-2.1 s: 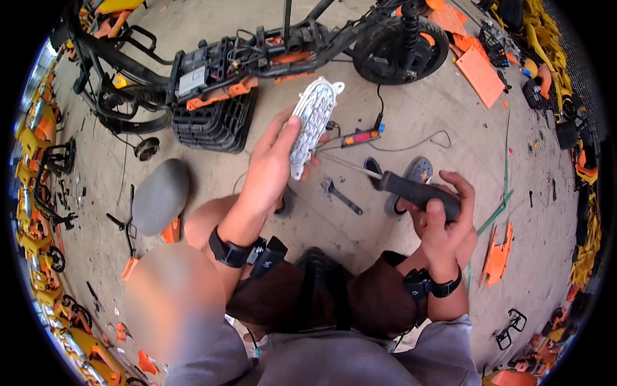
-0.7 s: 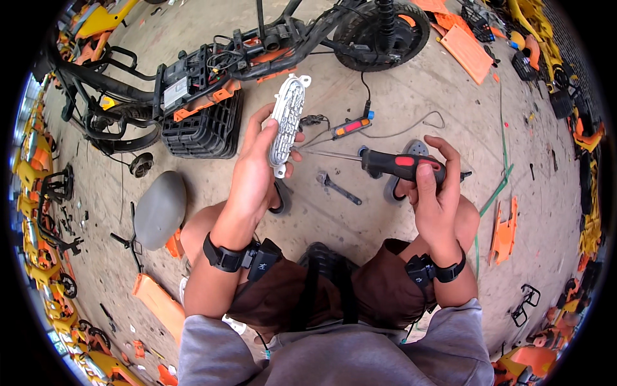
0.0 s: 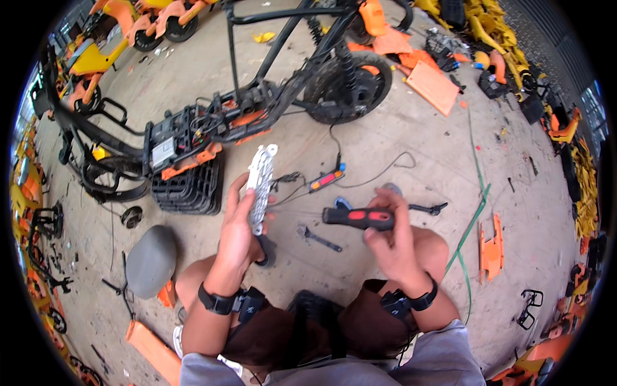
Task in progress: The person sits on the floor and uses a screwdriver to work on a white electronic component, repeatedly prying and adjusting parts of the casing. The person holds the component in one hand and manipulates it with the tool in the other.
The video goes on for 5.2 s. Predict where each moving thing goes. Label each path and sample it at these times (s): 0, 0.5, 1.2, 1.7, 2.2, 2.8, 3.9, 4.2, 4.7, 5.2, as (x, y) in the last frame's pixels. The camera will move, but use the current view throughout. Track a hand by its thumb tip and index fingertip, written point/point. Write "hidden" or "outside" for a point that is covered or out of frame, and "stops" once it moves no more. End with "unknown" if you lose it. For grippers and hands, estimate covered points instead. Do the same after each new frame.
left hand: (248, 189)/(253, 174) (248, 190)/(250, 174) (248, 190)/(249, 174) (248, 189)/(249, 174) (249, 189)/(250, 174) (253, 188)/(258, 174) (248, 185)/(264, 176) (242, 185)/(255, 174) (240, 182)/(251, 169) (248, 182)/(265, 172)
right hand: (367, 226)/(379, 191) (362, 226)/(375, 191) (359, 225)/(372, 196) (358, 225)/(369, 200) (360, 226)/(368, 202) (366, 228)/(378, 202) (365, 223)/(374, 209) (352, 238)/(363, 216) (354, 233)/(361, 215) (360, 232)/(367, 220)

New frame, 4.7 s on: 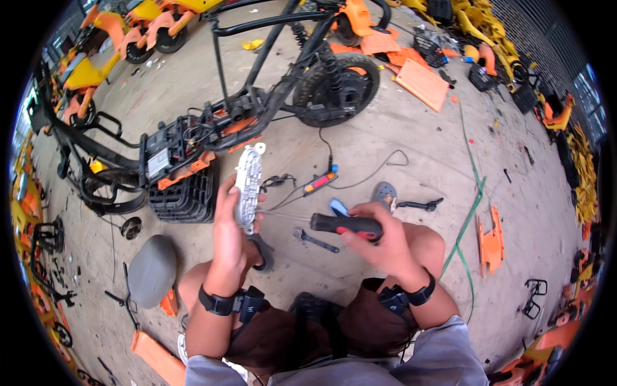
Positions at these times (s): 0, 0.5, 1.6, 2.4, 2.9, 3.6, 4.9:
white LED lamp module: (250, 187) (262, 188) (252, 188) (248, 193) (252, 190) (248, 190) (237, 189)
left hand: (231, 188)/(242, 175) (239, 187)/(256, 177) (230, 189)/(252, 187) (226, 192)/(251, 187) (233, 189)/(253, 186) (230, 192)/(249, 192) (221, 195)/(236, 185)
right hand: (344, 233)/(350, 215) (350, 231)/(357, 219) (345, 237)/(356, 208) (343, 233)/(351, 223) (341, 241)/(351, 216) (331, 242)/(342, 218) (329, 225)/(334, 220)

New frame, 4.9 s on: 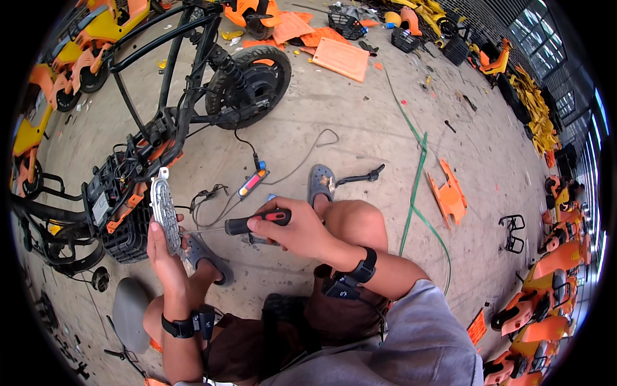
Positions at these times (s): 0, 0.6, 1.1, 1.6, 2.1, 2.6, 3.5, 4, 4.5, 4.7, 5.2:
white LED lamp module: (165, 212) (176, 210) (172, 208) (171, 215) (174, 213) (177, 213) (177, 212) (183, 210) (184, 213) stops
black and red screwdriver: (240, 225) (248, 229) (268, 221) (271, 209) (272, 211) (269, 216) (269, 213) (258, 225) (259, 221) stops
left hand: (151, 222)/(165, 208) (157, 218)/(174, 203) (153, 213)/(177, 199) (149, 216)/(178, 204) (152, 213)/(181, 205) (155, 213)/(183, 205) (155, 213)/(184, 205) (167, 212)/(189, 205) stops
right hand: (252, 227)/(259, 219) (264, 234)/(268, 220) (287, 221)/(293, 204) (292, 212)/(300, 197) (293, 214)/(299, 200) (288, 220)/(296, 202) (288, 212)/(295, 200) (277, 238)/(286, 214) (275, 230)/(284, 206) (276, 229)/(285, 206) (280, 226)/(289, 205)

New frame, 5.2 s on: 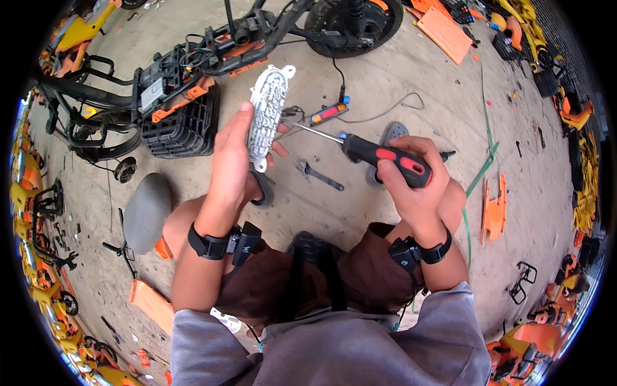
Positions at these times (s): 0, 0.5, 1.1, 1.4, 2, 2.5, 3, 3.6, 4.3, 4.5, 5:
white LED lamp module: (267, 116) (265, 117) (265, 117) (265, 118) (284, 117) (287, 122) (292, 124) (297, 127) (291, 132) (289, 132) (294, 136)
black and red screwdriver: (361, 149) (402, 120) (367, 123) (370, 116) (457, 31) (450, 16) (439, 17) (401, 38) (371, 44) (377, 35) (378, 16)
left hand: (247, 102)/(276, 108) (238, 104)/(275, 110) (239, 104)/(274, 110) (239, 107)/(273, 111) (272, 108)/(295, 114) (280, 117)/(297, 119) unknown
right hand: (378, 162)/(394, 142) (420, 136)/(425, 121) (397, 146)/(394, 123) (383, 144)/(380, 119) (434, 42)/(433, 32) (428, 22)/(430, 15) (427, 25)/(438, 16) (417, 45)/(404, 43) (356, 51)/(350, 53) (364, 45)/(359, 47) (361, 33)/(375, 24)

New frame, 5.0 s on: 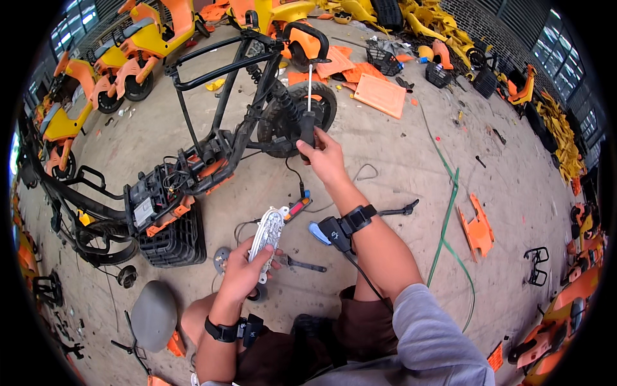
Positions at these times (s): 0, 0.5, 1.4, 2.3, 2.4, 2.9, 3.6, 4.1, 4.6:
white LED lamp module: (267, 241) (269, 237) (263, 238) (260, 238) (260, 238) (254, 238) (237, 229) stops
black and red screwdriver: (308, 122) (308, 116) (307, 107) (306, 102) (305, 103) (272, 150) (310, 150) (303, 156) (330, 216)
left hand: (271, 246)/(275, 239) (272, 241)/(277, 235) (267, 241)/(271, 235) (264, 242)/(268, 237) (264, 242)/(268, 237) (255, 237)/(262, 235) (217, 227)/(244, 218) (218, 222)/(245, 213) (229, 227)/(242, 218)
right hand: (298, 142)/(308, 128) (296, 135)/(307, 122) (298, 127)/(313, 114) (297, 123)/(310, 109) (295, 124)/(308, 109) (282, 141)/(282, 142) (315, 144)/(323, 143) (306, 151)/(315, 142) (319, 218)/(324, 215)

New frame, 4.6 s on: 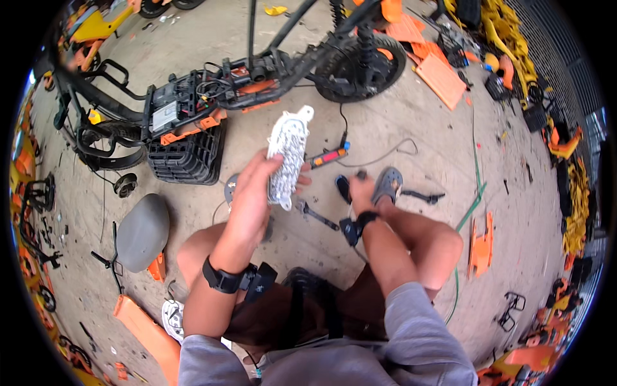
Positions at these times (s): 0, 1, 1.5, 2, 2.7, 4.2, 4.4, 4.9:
white LED lamp module: (288, 157) (261, 156) (275, 152) (275, 149) (297, 143) (380, 95) (380, 94) (377, 99)
black and red screwdriver: (362, 178) (341, 199) (345, 203) (347, 224) (387, 193) hidden hidden hidden
dark oval lamp lens cover: (344, 188) (341, 191) (346, 193) (356, 192) (390, 135) hidden hidden hidden
left hand: (275, 155)/(291, 150) (249, 154)/(272, 151) (257, 146)/(282, 144) (264, 141)/(284, 140) (270, 134)/(311, 126) (393, 109)/(380, 103) (378, 102)/(377, 99) (377, 107)/(375, 107)
right hand: (350, 175)/(356, 174) (334, 198)/(351, 192) (336, 201)/(350, 197) (368, 200)/(346, 192) (423, 155)/(366, 124) (424, 118)/(415, 126) stops

